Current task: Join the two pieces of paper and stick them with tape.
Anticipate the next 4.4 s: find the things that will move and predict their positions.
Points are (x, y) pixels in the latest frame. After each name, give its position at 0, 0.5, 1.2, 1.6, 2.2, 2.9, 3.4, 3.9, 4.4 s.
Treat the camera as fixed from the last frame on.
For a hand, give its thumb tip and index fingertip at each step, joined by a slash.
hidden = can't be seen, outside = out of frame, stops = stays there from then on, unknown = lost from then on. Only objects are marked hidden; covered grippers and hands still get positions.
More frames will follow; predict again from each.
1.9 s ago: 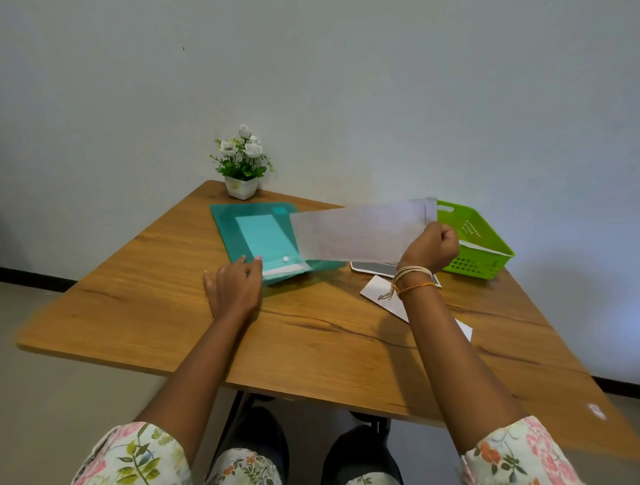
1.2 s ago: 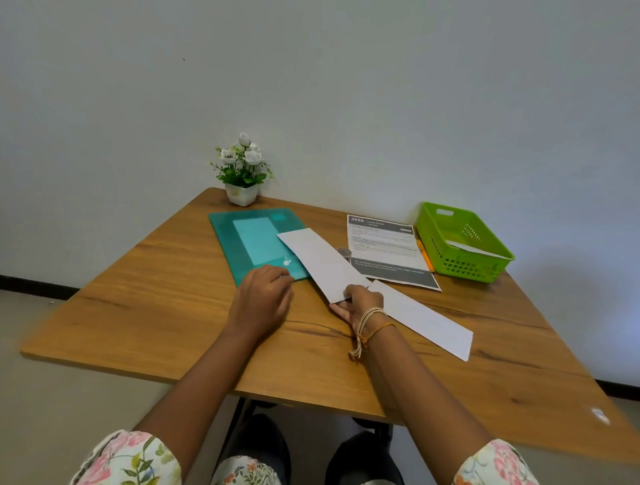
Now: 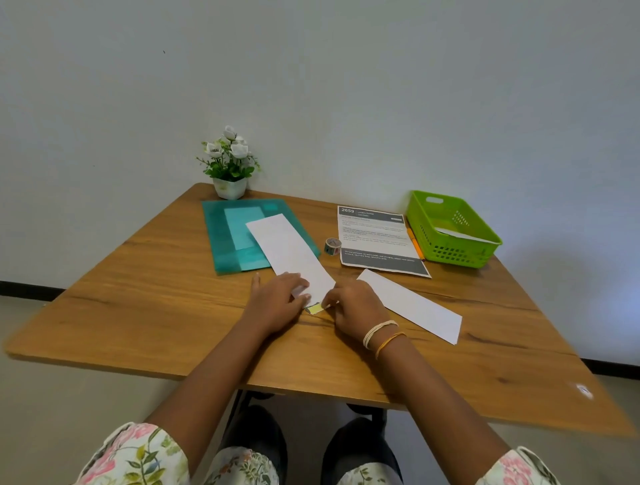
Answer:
long white envelope: (289, 257) (294, 256) (297, 258) (300, 259) (301, 258) (312, 263) (305, 260) (300, 265) (304, 265)
left hand: (309, 292)/(308, 280) (318, 295)/(312, 280) (321, 295)/(315, 285) (321, 299)/(317, 291) (315, 294)/(317, 286) (299, 276)/(308, 267) (297, 250)/(322, 267) (292, 250)/(316, 258) (298, 258)/(313, 264)
right hand: (332, 304)/(320, 299) (336, 307)/(326, 303) (339, 305)/(329, 297) (338, 301)/(332, 293) (329, 298)/(327, 293) (318, 314)/(321, 292) (314, 296)/(310, 288) (306, 307)/(311, 289) (305, 307)/(307, 293)

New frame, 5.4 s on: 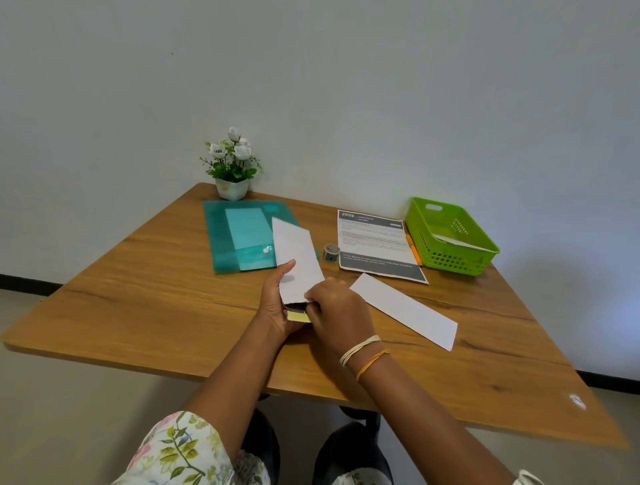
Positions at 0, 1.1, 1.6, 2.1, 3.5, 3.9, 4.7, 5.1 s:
long white envelope: (297, 260) (295, 254) (287, 252) (285, 253) (290, 251) (283, 251) (292, 250) (293, 252)
folded white paper strip: (404, 310) (394, 307) (380, 322) (362, 300) (333, 304) (312, 317) (311, 292) (311, 294)
left hand: (304, 263)/(313, 266) (281, 239)/(313, 253) (272, 240)/(303, 250) (273, 242)/(299, 248) (276, 238)/(309, 251) (270, 239)/(306, 253) (281, 241)/(313, 255) (283, 241)/(315, 255)
right hand: (310, 300)/(307, 294) (378, 306)/(401, 293) (358, 305)/(378, 298) (348, 296)/(349, 298) (316, 298)/(315, 302) (313, 321)/(310, 325) (306, 294)/(304, 287) (307, 302)/(302, 295)

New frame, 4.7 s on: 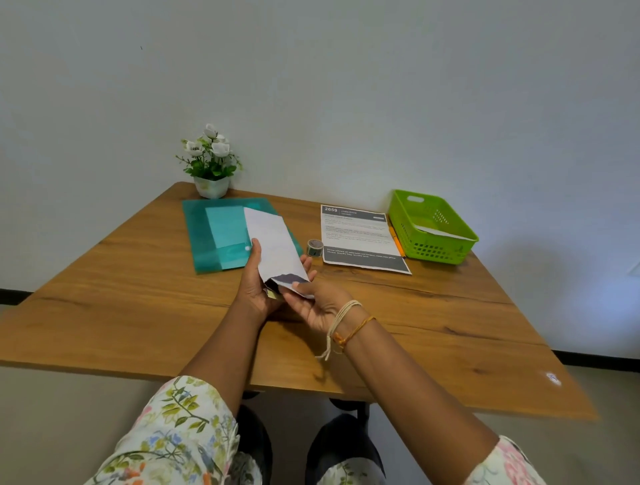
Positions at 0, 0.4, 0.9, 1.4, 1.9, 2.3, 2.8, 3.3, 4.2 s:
long white envelope: (274, 246) (276, 248) (280, 246) (302, 244) (350, 273) (356, 272) (354, 276) (352, 273) (338, 289)
left hand: (262, 237)/(295, 250) (264, 236)/(298, 249) (274, 239)/(302, 252) (309, 271)/(318, 266) (323, 274)/(332, 272) (322, 298)/(333, 294) (322, 303)/(333, 288) (330, 306)/(339, 279) (275, 273)/(281, 273)
right hand: (289, 288)/(288, 282) (290, 296)/(285, 290) (291, 286)/(293, 295) (303, 312)/(302, 301) (321, 301)/(332, 302) (332, 302)/(335, 300) (341, 316)/(340, 308) (345, 304)/(341, 308) (349, 288)/(360, 273)

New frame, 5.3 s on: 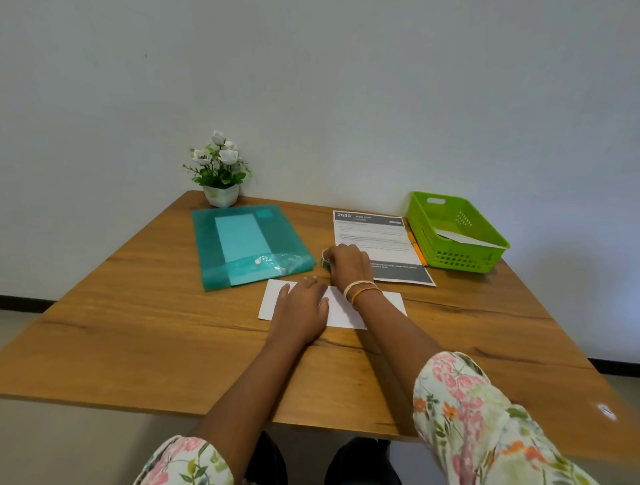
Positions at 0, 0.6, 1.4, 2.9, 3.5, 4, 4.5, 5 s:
small roll of patterned tape: (327, 258) (330, 286) (326, 290) (327, 269) stops
left hand: (325, 295)/(325, 280) (333, 296)/(326, 270) (323, 299)/(328, 276) (377, 306)/(376, 281) (377, 309)/(375, 289) stops
right hand: (334, 261)/(326, 259) (340, 290)/(341, 279) (341, 294)/(337, 289) (410, 291)/(408, 289) (400, 291)/(396, 294) (400, 293)/(396, 294) (391, 294)/(392, 293) (387, 303)/(390, 290)

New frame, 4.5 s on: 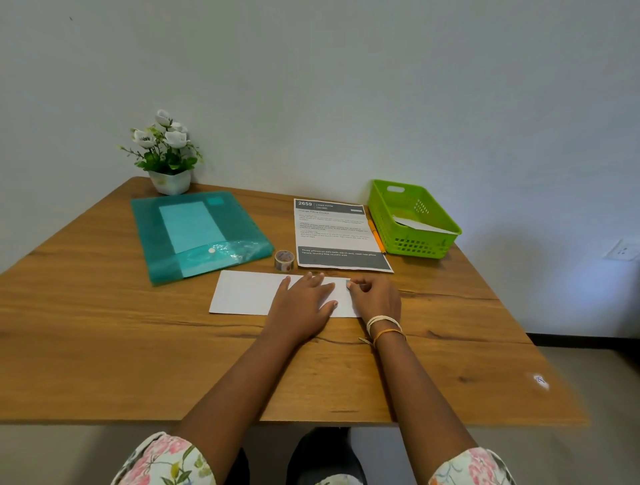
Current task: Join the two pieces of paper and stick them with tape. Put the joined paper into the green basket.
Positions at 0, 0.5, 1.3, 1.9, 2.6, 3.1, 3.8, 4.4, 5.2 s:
long white envelope: (292, 295) (292, 295) (292, 295) (292, 299) (302, 323) (328, 304) (397, 215) (428, 224) (427, 228)
small teal stamp-like piece of tape: (349, 285) (349, 284) (350, 281) (350, 279) (342, 278) (326, 239) (375, 170) hidden hidden
left hand: (335, 298)/(332, 277) (333, 297)/(330, 276) (334, 296)/(329, 275) (325, 301)/(300, 273) (341, 315)/(300, 285) (320, 275)/(315, 275) (399, 256)/(391, 262) (420, 237)/(414, 233) (367, 255)/(375, 248)
right hand: (350, 283)/(351, 281) (345, 292)/(349, 279) (343, 292)/(348, 276) (351, 294)/(349, 278) (360, 291)/(356, 280) (363, 280)/(381, 268) (412, 235)/(416, 227) (439, 227)/(446, 231) (413, 250)/(412, 240)

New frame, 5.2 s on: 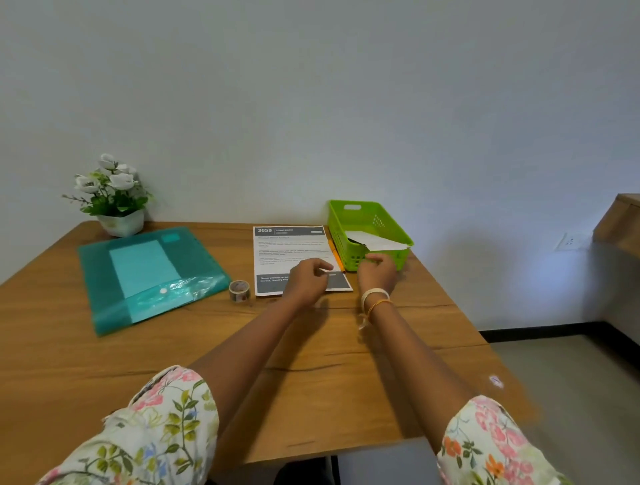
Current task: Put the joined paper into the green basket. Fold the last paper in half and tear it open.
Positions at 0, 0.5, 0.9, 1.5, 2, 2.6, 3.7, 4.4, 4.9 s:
printed sheet with gray bands: (295, 257) (295, 257) (296, 263) (295, 269) (287, 274) (268, 324) (294, 329) (301, 328) (305, 328)
left hand: (323, 277)/(331, 269) (245, 302)/(255, 295) (245, 300)/(246, 285) (255, 307)/(258, 296) (203, 287)/(215, 285) (204, 306)/(203, 302) (211, 309)/(200, 292) (246, 335)/(250, 325) (251, 339)/(253, 311)
right hand: (367, 266)/(366, 257) (283, 297)/(287, 280) (286, 296)/(289, 297) (305, 297)/(305, 296) (325, 305)/(317, 298) (354, 329)/(339, 327) (280, 332)/(288, 313) (282, 321)/(281, 315) (245, 358)/(253, 322)

